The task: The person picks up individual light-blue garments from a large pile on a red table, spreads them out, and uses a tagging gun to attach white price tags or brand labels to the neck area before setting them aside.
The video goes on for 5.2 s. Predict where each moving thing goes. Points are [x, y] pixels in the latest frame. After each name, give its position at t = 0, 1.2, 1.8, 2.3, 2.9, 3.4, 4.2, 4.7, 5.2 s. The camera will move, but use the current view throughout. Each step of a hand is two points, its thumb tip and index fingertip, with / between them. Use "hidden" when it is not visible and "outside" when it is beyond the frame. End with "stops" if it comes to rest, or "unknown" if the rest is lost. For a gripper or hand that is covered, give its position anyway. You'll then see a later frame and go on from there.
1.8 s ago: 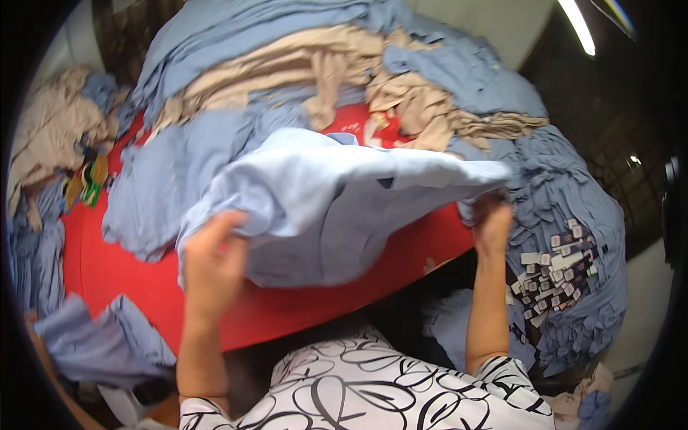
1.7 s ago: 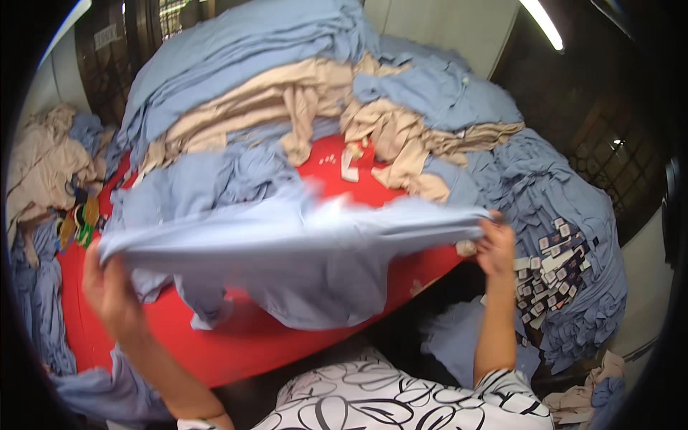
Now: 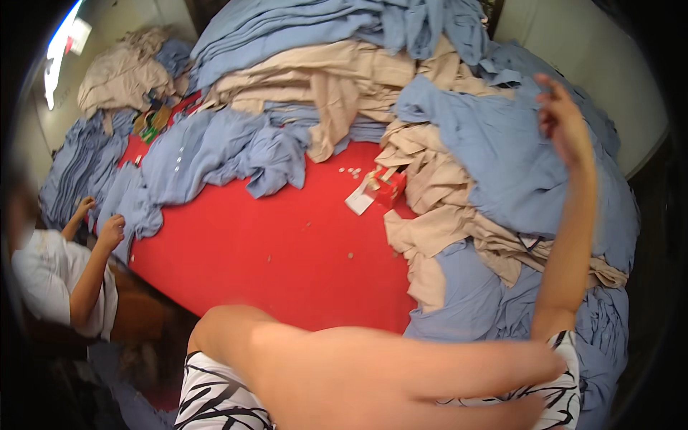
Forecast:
light-blue buttoned long-sleeve shirt: [204, 153] [187, 160] [215, 252] [212, 287] [181, 365] [186, 344] [235, 280] [235, 272] [232, 272]
navy hang tag with white back: hidden hidden [186, 260] [177, 330] [180, 347] [184, 363] [245, 256] [228, 174] [229, 179]
left hand: outside/[551, 425] [178, 193]/[176, 192] [163, 271]/[164, 269] [188, 288]/[185, 276] [136, 357]/[140, 338] [134, 264]/[134, 265] [209, 242]/[202, 220] [212, 243]/[207, 224] [230, 251]/[227, 245]
right hand: [546, 98]/[538, 79] [86, 309]/[77, 290] [268, 239]/[265, 235] [220, 307]/[216, 300] [223, 366]/[230, 367] [306, 323]/[317, 316] [263, 252]/[274, 235] [254, 201]/[264, 194] [243, 250]/[246, 247]

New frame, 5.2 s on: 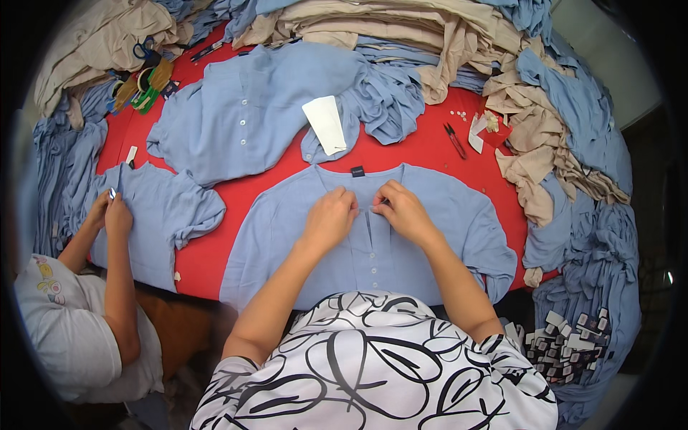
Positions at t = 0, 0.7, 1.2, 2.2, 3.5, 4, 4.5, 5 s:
light-blue buttoned long-sleeve shirt: [368, 239] [366, 240] [366, 240] [367, 245] [369, 250] [354, 282] [351, 300] [355, 296]
left hand: [355, 214]/[351, 208] [374, 266]/[362, 226] [376, 274]/[360, 219] [347, 290]/[349, 290] [337, 364]/[339, 356] [327, 386]/[336, 378] [334, 402]/[342, 394] [344, 407]/[349, 399]
right hand: [376, 207]/[380, 203] [370, 211]/[376, 205] [365, 203]/[372, 201] [369, 211]/[374, 208] [375, 200]/[379, 196] [363, 188]/[369, 190] [368, 187]/[372, 187] [368, 192]/[370, 186]

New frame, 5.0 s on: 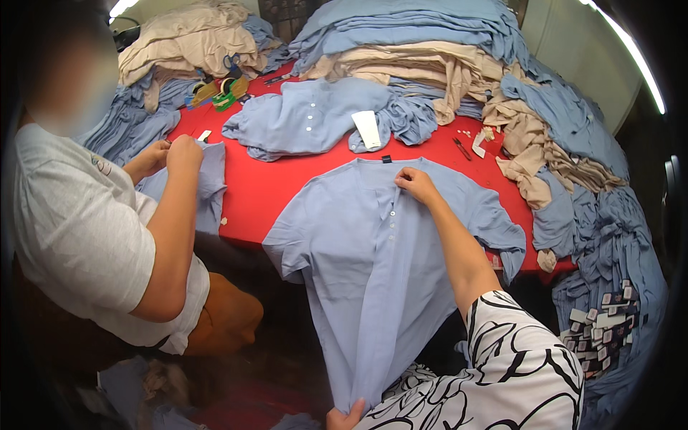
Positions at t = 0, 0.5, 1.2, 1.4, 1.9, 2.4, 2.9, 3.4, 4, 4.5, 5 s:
light-blue buttoned long-sleeve shirt: [382, 258] [382, 259] [388, 223] [388, 214] [388, 210] [384, 206] [383, 205] [384, 205] [371, 209] [382, 215] [382, 215]
left hand: [354, 394]/[361, 390] [358, 402]/[357, 400] [329, 200]/[311, 180] [328, 181]/[318, 165] [354, 166]/[349, 152] [373, 181]/[372, 173] [380, 195]/[380, 177] [382, 203]/[380, 181] [258, 181]/[251, 185] [252, 230]/[246, 219] [297, 266]/[284, 247]
right hand: [396, 180]/[398, 178] [390, 178]/[395, 179] [466, 215]/[475, 197] [461, 203]/[468, 187] [426, 162]/[427, 154] [397, 182]/[398, 178] [396, 185]/[393, 179] [396, 194]/[386, 177] [324, 182]/[331, 159] [400, 181]/[395, 172] [459, 230]/[462, 207]

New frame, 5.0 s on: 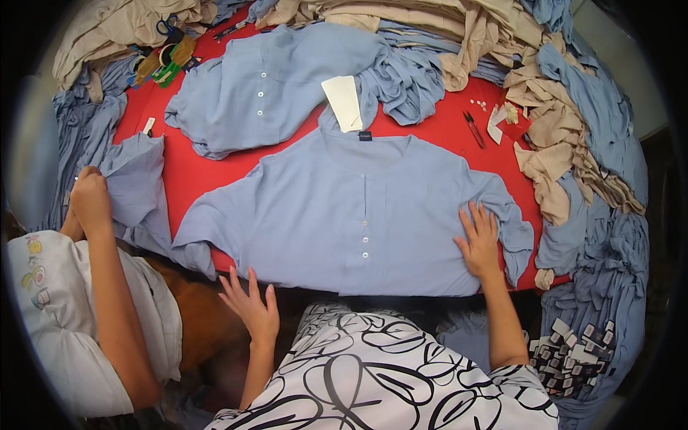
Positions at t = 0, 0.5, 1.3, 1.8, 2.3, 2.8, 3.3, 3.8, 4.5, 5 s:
left hand: [267, 288]/[250, 269] [277, 209]/[264, 189] [368, 255]/[356, 203] [342, 181]/[326, 155] [298, 246]/[302, 230] [277, 248]/[272, 231] [252, 251]/[239, 236] stops
right hand: [456, 239]/[463, 211] [379, 232]/[383, 207] [394, 191]/[376, 178] [415, 157]/[404, 137] [537, 249]/[539, 239] [532, 254]/[532, 247] stops

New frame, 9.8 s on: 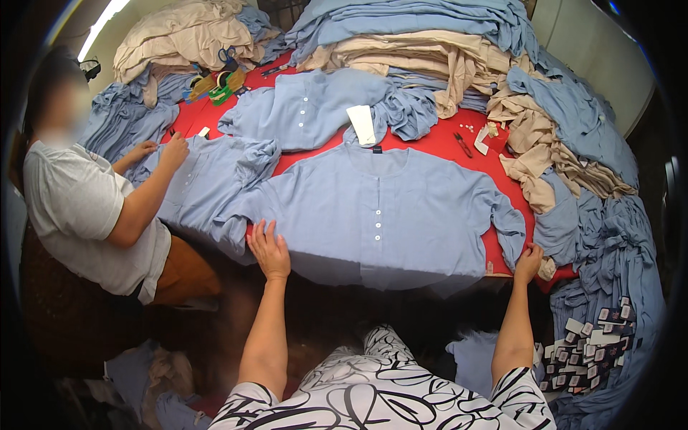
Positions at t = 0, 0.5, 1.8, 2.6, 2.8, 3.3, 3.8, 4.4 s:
light-blue buttoned long-sleeve shirt: [377, 213] [377, 213] [377, 214] [382, 203] [388, 196] [387, 201] [388, 181] [386, 186]
left hand: [281, 236]/[273, 221] [124, 189]/[124, 181] [284, 222]/[276, 203] [268, 123]/[262, 118] [287, 183]/[272, 165] [270, 228]/[265, 227] [273, 212]/[276, 208] [265, 256]/[260, 250]
right hand: [530, 250]/[531, 246] [528, 249]/[529, 245] [503, 251]/[505, 253] [515, 158]/[513, 157] [507, 197]/[505, 192] [489, 257]/[493, 255] [493, 231]/[497, 234] [510, 257]/[508, 258]

